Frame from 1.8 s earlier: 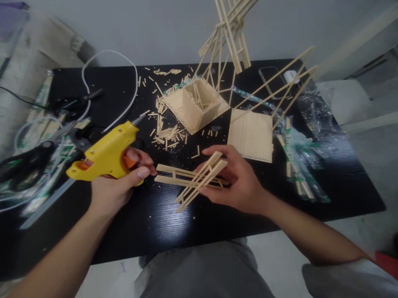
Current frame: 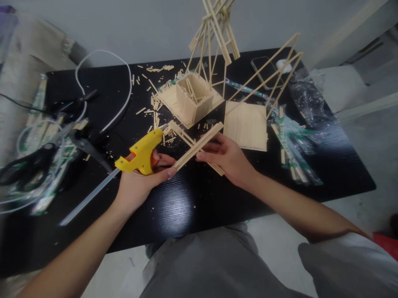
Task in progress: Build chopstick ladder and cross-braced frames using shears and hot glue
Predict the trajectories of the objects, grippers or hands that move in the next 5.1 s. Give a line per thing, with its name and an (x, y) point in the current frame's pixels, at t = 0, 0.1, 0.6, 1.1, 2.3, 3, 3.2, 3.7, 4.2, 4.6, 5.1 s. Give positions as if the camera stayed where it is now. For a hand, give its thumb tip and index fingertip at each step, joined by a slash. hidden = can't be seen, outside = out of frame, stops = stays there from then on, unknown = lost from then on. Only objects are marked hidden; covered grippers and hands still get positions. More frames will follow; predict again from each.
yellow hot glue gun: (142, 151) (142, 152) (143, 152) (146, 154) (146, 156) (128, 157) (147, 164) (155, 169) stops
left hand: (176, 169)/(158, 159) (176, 170)/(158, 159) (177, 170)/(159, 161) (179, 171)/(161, 162) (179, 169)/(166, 163) (150, 161)/(150, 155) (157, 174)/(155, 165) (166, 175)/(160, 181) (168, 175)/(160, 183) (168, 175)/(160, 182) (167, 176)/(163, 180)
right hand: (196, 158)/(202, 140) (196, 157)/(201, 140) (197, 150)/(202, 141) (196, 153)/(202, 143) (198, 150)/(207, 138) (199, 149)/(208, 136) (198, 152)/(203, 141) (197, 158)/(203, 143) (196, 161)/(202, 145) stops

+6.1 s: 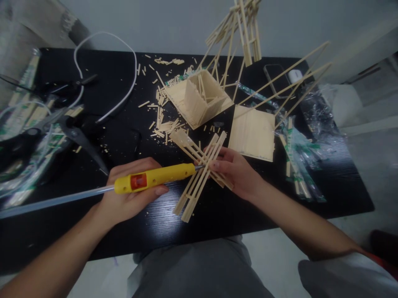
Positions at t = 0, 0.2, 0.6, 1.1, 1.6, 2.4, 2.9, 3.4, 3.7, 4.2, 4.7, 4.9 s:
yellow hot glue gun: (156, 176) (155, 176) (152, 179) (155, 185) (155, 186) (155, 185) (155, 186) (153, 176) (156, 177) stops
X-shaped chopstick frame: (205, 166) (206, 166) (205, 166) (206, 163) (205, 164) (205, 163) (205, 163) (211, 160) stops
left hand: (171, 184)/(165, 182) (170, 186)/(162, 184) (170, 187)/(160, 187) (169, 194)/(166, 185) (172, 195)/(167, 187) (172, 194)/(169, 183) (171, 195)/(171, 182) (168, 182)/(162, 181) (170, 184)/(164, 182) stops
right hand: (206, 165)/(204, 153) (208, 167)/(204, 154) (206, 169)/(206, 154) (205, 175)/(218, 154) (202, 181)/(216, 155) (205, 176)/(218, 153) (205, 178)/(216, 153) (212, 161)/(211, 149) (211, 165)/(211, 150) stops

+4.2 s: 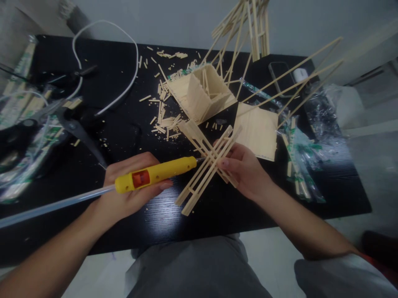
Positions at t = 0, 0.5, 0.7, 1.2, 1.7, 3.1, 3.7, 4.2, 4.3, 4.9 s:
yellow hot glue gun: (157, 173) (156, 173) (159, 174) (160, 179) (161, 179) (114, 146) (128, 146) stops
X-shaped chopstick frame: (213, 159) (214, 159) (213, 160) (212, 160) (212, 160) (205, 161) (196, 173) stops
left hand: (172, 180)/(162, 181) (172, 180)/(165, 180) (172, 181)/(166, 179) (175, 187)/(171, 177) (171, 186)/(172, 177) (154, 159)/(144, 157) (165, 157)/(153, 157) stops
right hand: (215, 163)/(214, 148) (215, 161)/(213, 147) (215, 163)/(213, 148) (214, 163)/(212, 147) (213, 165)/(212, 147) (205, 173)/(209, 149) (196, 185)/(197, 158) stops

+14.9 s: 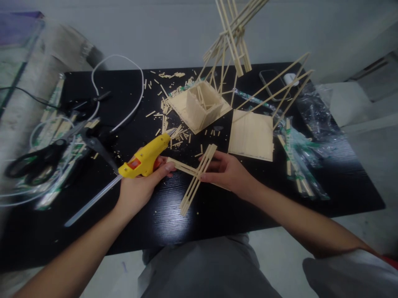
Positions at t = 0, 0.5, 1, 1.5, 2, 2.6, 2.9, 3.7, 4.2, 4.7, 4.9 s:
X-shaped chopstick frame: (198, 174) (198, 174) (198, 174) (197, 175) (198, 173) (198, 174) (197, 175) (198, 175) (197, 174) (191, 186) (186, 200)
right hand: (198, 183)/(198, 160) (198, 182)/(198, 160) (197, 182)/(198, 160) (197, 181)/(198, 159) (197, 181)/(199, 160) (197, 182)/(199, 160) (197, 181)/(199, 160) (197, 181)/(199, 159) (196, 179)/(198, 159) (213, 145)/(193, 170) (205, 156)/(190, 178)

